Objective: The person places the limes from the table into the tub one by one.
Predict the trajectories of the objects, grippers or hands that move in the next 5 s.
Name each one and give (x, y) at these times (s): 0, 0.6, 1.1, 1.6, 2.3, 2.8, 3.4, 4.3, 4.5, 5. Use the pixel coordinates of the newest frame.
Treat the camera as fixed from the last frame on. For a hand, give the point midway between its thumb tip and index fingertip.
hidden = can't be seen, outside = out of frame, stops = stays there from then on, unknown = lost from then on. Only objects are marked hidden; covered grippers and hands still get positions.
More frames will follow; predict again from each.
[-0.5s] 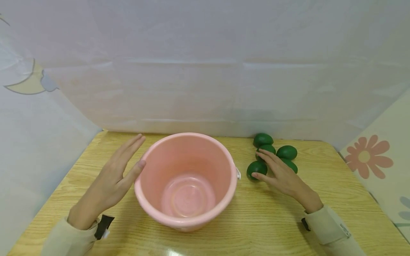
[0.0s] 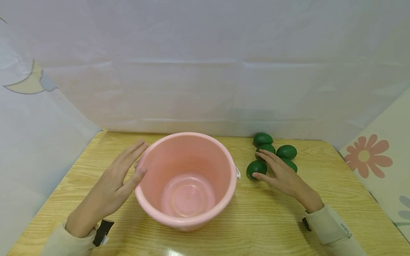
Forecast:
left hand: (149, 157) (151, 165) (153, 167) stops

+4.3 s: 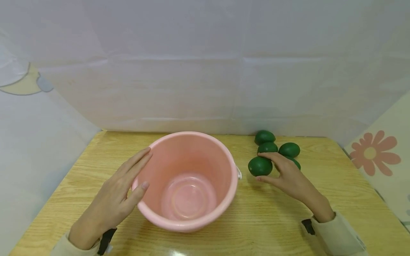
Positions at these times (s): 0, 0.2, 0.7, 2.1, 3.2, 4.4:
dark green lime: (260, 166) (259, 166) (258, 164) (253, 156) (237, 153) (207, 163)
right hand: (263, 167) (262, 167) (261, 167) (255, 159) (239, 157) (208, 170)

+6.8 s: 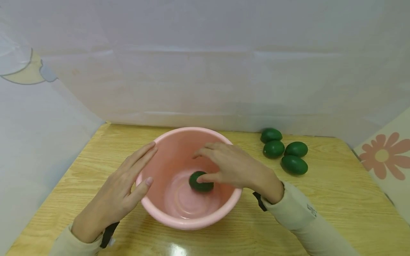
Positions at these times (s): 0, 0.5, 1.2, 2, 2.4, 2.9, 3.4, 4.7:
right hand: (199, 171) (199, 162) (215, 153) (238, 153) (248, 153) (258, 156) (265, 160) (281, 167)

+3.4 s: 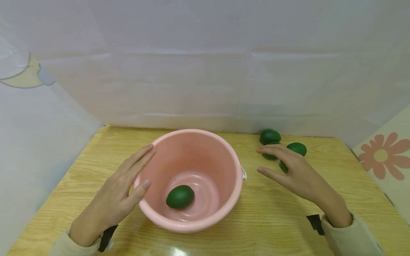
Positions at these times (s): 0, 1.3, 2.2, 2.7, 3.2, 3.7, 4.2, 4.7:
right hand: (263, 162) (280, 168) (288, 165) (292, 164) (294, 164) (293, 165) (292, 169) (292, 169)

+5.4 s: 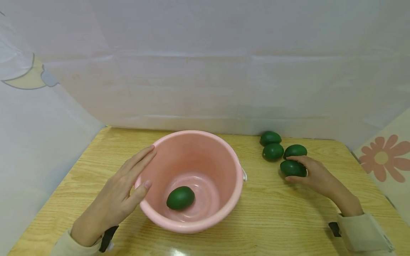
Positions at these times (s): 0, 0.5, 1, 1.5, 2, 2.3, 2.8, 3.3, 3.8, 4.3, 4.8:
dark green lime: (293, 169) (292, 168) (289, 167) (286, 166) (281, 166) (279, 167) (275, 165) (270, 161) (266, 158) (262, 155) (256, 151)
right hand: (291, 170) (290, 169) (288, 169) (285, 167) (280, 167) (278, 168) (273, 165) (268, 162) (264, 160) (261, 157) (256, 156)

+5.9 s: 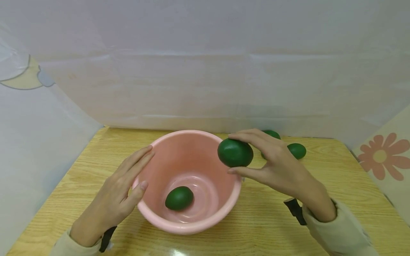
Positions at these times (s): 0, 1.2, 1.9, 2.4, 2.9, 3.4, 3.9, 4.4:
dark green lime: (235, 153) (212, 161) (206, 167) (204, 170) (204, 172) (199, 178) stops
right hand: (234, 158) (209, 167) (202, 172) (199, 174) (200, 176) (201, 172) (199, 172) (202, 165)

